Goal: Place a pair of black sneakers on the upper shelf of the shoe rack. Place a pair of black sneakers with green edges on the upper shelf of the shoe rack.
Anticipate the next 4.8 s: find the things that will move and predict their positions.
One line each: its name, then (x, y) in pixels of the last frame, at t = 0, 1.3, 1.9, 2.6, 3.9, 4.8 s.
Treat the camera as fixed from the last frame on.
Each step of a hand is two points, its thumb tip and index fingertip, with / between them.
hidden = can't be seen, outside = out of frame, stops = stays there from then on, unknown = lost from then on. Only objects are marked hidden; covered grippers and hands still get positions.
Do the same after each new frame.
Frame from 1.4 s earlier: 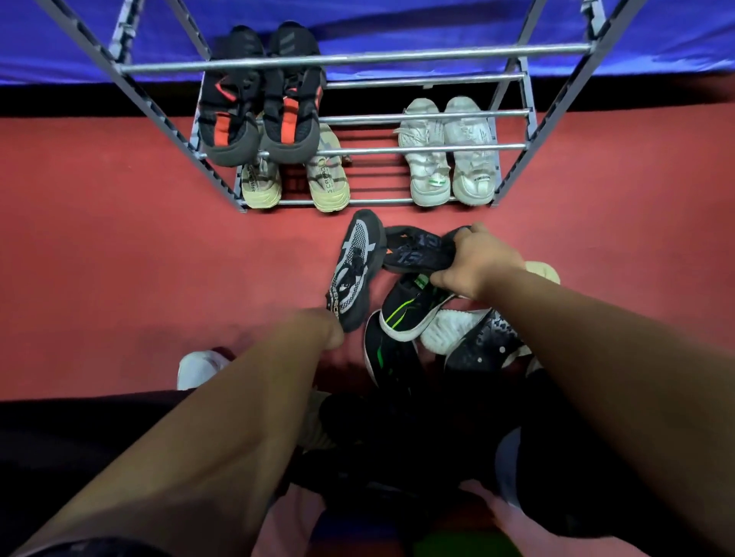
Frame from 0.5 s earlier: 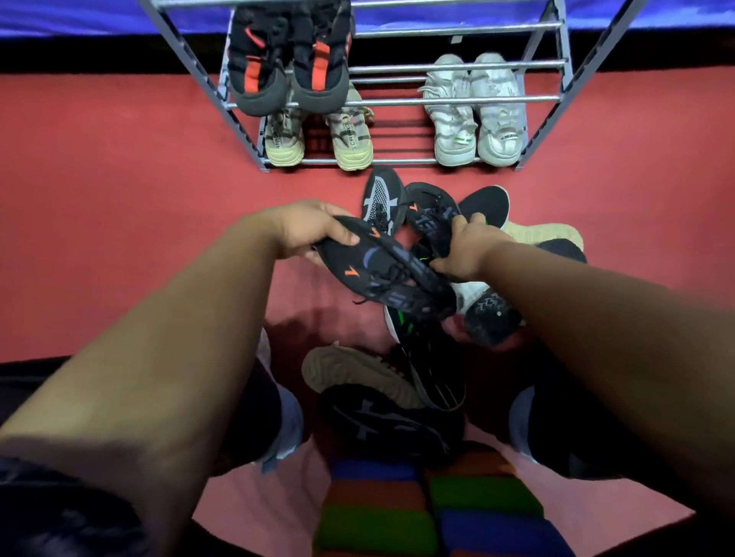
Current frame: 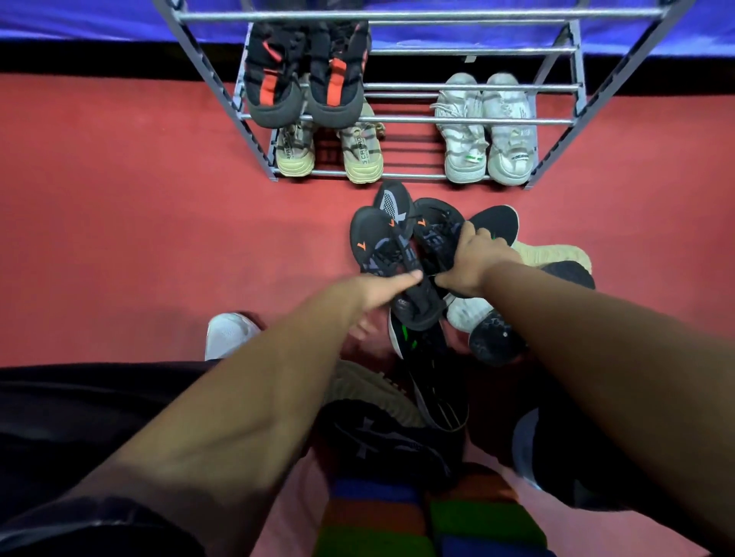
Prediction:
black sneaker with small orange marks: (439, 233) (462, 233) (494, 82) (516, 51) (547, 55) (546, 67)
black sneaker with small orange marks: (394, 264) (395, 240) (407, 78) (433, 43) (480, 67) (480, 67)
black sneaker with green stripes: (485, 233) (485, 233) (485, 233) (485, 233) (485, 233) (454, 228)
left hand: (424, 269)/(387, 290) (411, 273)/(391, 270) (411, 118)/(392, 134) (453, 96)/(424, 108) (451, 141)/(455, 121) (372, 273)/(376, 267)
right hand: (434, 279)/(471, 231) (465, 260)/(495, 226) (513, 94)/(542, 96) (507, 92)/(528, 85) (534, 124)/(566, 82) (463, 264)/(466, 263)

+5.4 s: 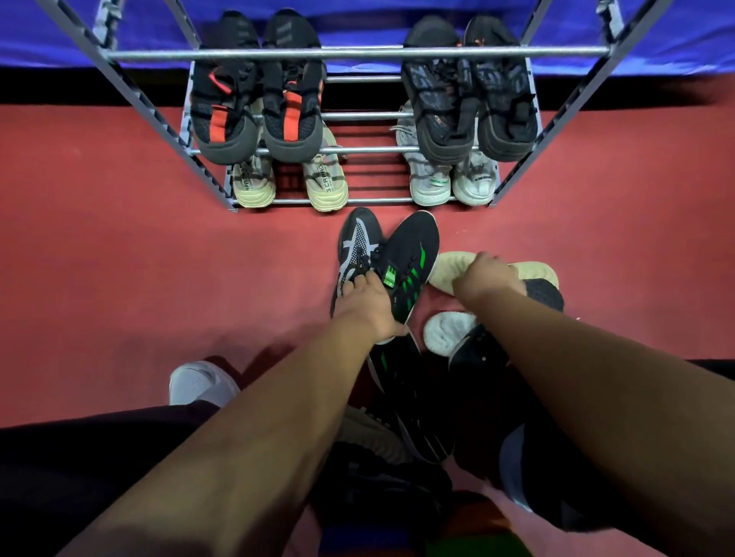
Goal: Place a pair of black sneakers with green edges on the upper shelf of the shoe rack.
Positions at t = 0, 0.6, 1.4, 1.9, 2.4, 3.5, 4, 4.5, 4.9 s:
black sneaker with green stripes: (405, 266) (405, 270) (425, 285) (418, 283) (426, 281) (422, 268) (396, 94) outside outside
black sneaker with green stripes: (410, 393) (410, 393) (410, 393) (414, 388) (398, 350) (346, 283) (132, 92) outside outside
white sneaker with patterned side: (505, 325) (488, 278) (521, 266) stops
left hand: (412, 334)/(369, 281) (406, 340)/(371, 275) (420, 330)/(404, 295) (381, 346)/(369, 340) (376, 322)/(373, 318) (377, 306)/(335, 295) (213, 144)/(147, 151) outside/(108, 14) outside
right hand: (465, 278)/(483, 274) (455, 283)/(501, 239) (427, 267)/(449, 276) (414, 339)/(450, 271) (430, 331)/(446, 284) (417, 288)/(441, 270) (425, 90)/(475, 70) outside outside

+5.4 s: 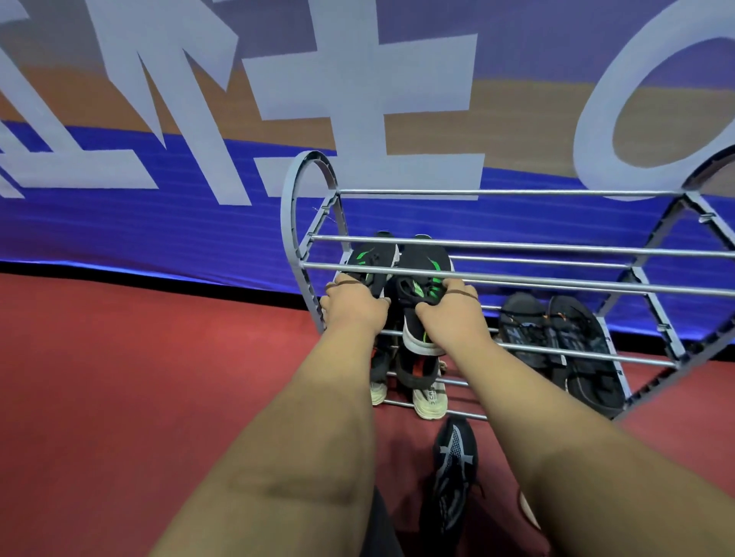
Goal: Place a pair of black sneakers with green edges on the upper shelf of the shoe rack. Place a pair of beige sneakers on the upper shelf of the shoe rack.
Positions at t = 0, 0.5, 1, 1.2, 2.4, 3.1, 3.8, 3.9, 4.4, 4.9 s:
black sneaker with green stripes: (423, 293) (413, 290) (412, 290) (412, 288) (400, 295) stops
black sneaker with green stripes: (370, 273) (366, 278) (363, 279) (362, 278) (359, 320) stops
beige sneaker: hidden hidden hidden hidden outside outside outside outside outside (448, 498)
beige sneaker: (528, 509) (528, 509) (528, 509) (528, 509) (528, 509) (528, 509) (528, 509) (528, 509) (589, 532) (570, 508)
left hand: (386, 298)/(343, 288) (378, 319)/(349, 311) (367, 311)/(344, 303) (364, 329)/(340, 314) outside (412, 536)/(419, 521) outside outside outside (445, 539)/(407, 507)
right hand: (424, 305)/(444, 286) (421, 319)/(432, 280) (425, 318)/(434, 286) (434, 323)/(438, 299) outside outside/(475, 546) outside/(527, 540) outside/(557, 532) (587, 549)/(583, 495) (562, 536)/(571, 486)

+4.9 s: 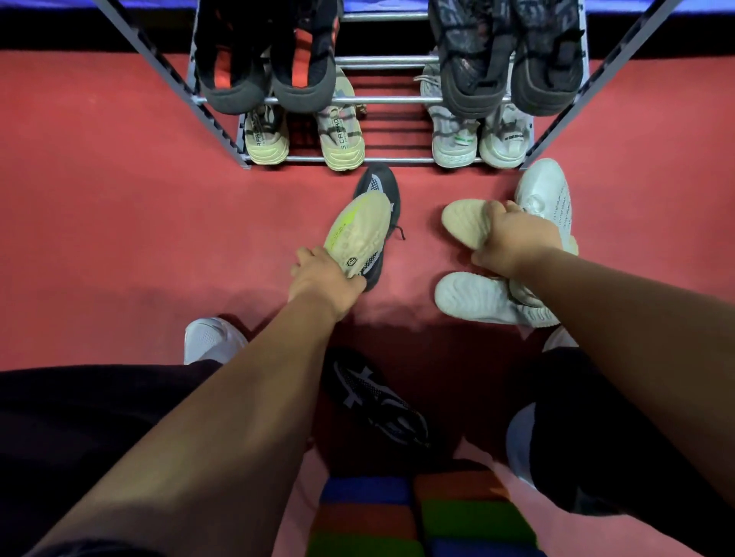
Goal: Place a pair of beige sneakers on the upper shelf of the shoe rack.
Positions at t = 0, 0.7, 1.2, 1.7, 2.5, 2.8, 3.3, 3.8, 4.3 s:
beige sneaker: (355, 239) (349, 244) (348, 240) (348, 242) (349, 178) outside outside outside outside
beige sneaker: (488, 227) (424, 243) (426, 235) (428, 221) (463, 151) outside outside outside outside
white sneaker with patterned side: (543, 224) (478, 253) (482, 245) stops
left hand: (358, 279)/(319, 260) (360, 291)/(317, 268) (355, 310)/(327, 269) (359, 310)/(327, 273) (379, 228)/(317, 226) (377, 42)/(274, 29) outside outside outside
right hand: (476, 257)/(494, 213) (473, 224)/(480, 223) (390, 256)/(442, 224) (386, 261)/(443, 226) (476, 146)/(516, 160) outside outside outside outside

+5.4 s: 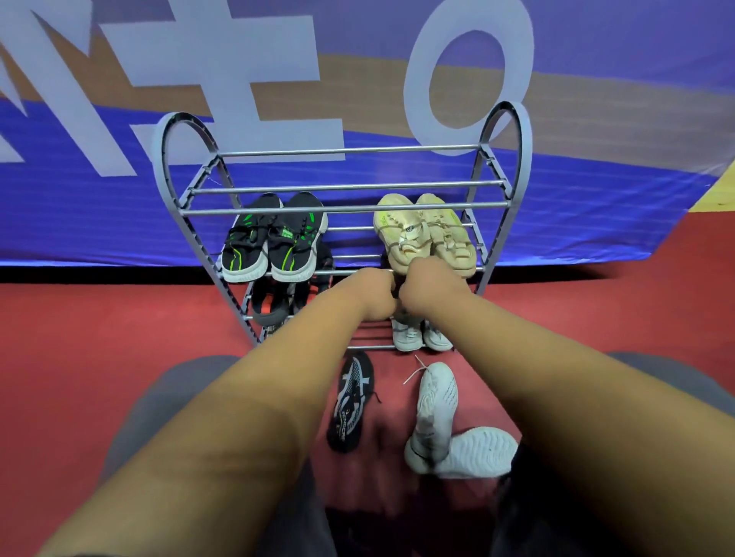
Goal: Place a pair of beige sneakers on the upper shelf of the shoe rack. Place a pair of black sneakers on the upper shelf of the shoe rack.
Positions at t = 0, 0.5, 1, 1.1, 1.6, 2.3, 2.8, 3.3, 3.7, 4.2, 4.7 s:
black sneaker with white mesh pattern: (350, 401) (350, 401) (350, 401) (350, 401) (350, 401) (350, 393) (354, 388) (353, 388) (359, 371) (307, 246) (285, 170)
black sneaker with white mesh pattern: (347, 551) (347, 551) (364, 546) (357, 520) (312, 426) (299, 396) (299, 392) (298, 394) (303, 379) (219, 298) (178, 173)
left hand: (396, 302)/(389, 296) (329, 431)/(320, 430) (342, 514)/(331, 506) (342, 486)/(336, 488) (280, 382)/(273, 388) (326, 433)/(289, 432) (324, 431)/(284, 425) (323, 432)/(295, 430) (320, 417)/(299, 412) (234, 298)/(207, 314) (209, 218)/(175, 238)

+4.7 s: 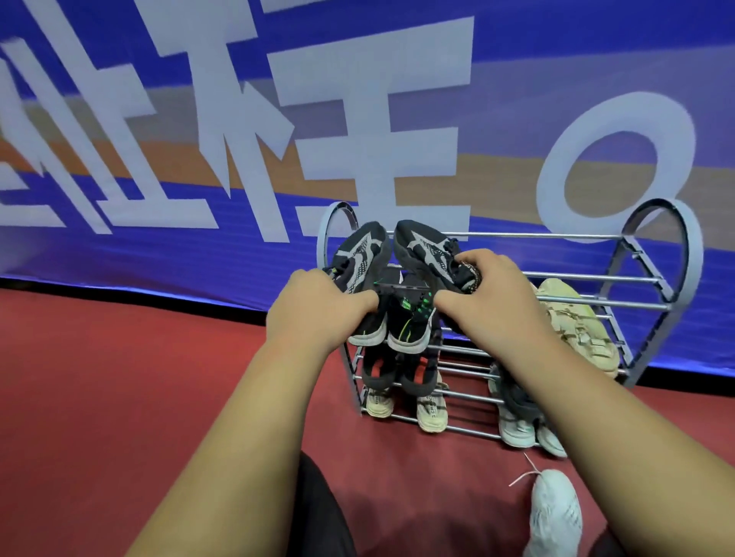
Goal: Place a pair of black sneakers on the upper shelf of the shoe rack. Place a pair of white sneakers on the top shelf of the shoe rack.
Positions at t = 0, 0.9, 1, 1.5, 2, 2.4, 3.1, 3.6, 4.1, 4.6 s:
black sneaker with white mesh pattern: (434, 262) (421, 243) (416, 244) (412, 250) (414, 254) (414, 254) hidden hidden hidden hidden
black sneaker with white mesh pattern: (357, 264) (373, 241) (371, 241) (367, 244) (369, 250) (369, 250) hidden hidden hidden hidden
white sneaker with patterned side: (555, 517) (555, 517) (555, 517) (555, 517) (555, 517) (555, 517) (555, 522) (577, 525) (550, 514) (539, 534)
white sneaker with ridged sole: outside outside outside outside outside outside outside outside (497, 533) (494, 543)
left hand: (372, 301)/(342, 314) (387, 257)/(354, 253) (385, 256)/(352, 255) (374, 260)/(351, 263) (388, 335)/(381, 342) (489, 469)/(471, 479) outside outside/(530, 546) (457, 542)/outside outside
right hand: (437, 294)/(453, 256) (406, 258)/(420, 251) (397, 264)/(411, 250) (392, 279)/(422, 247) (459, 297)/(452, 291) (519, 414)/(515, 417) (526, 509)/(548, 552) (567, 534)/(584, 550) (536, 521)/(551, 536) outside

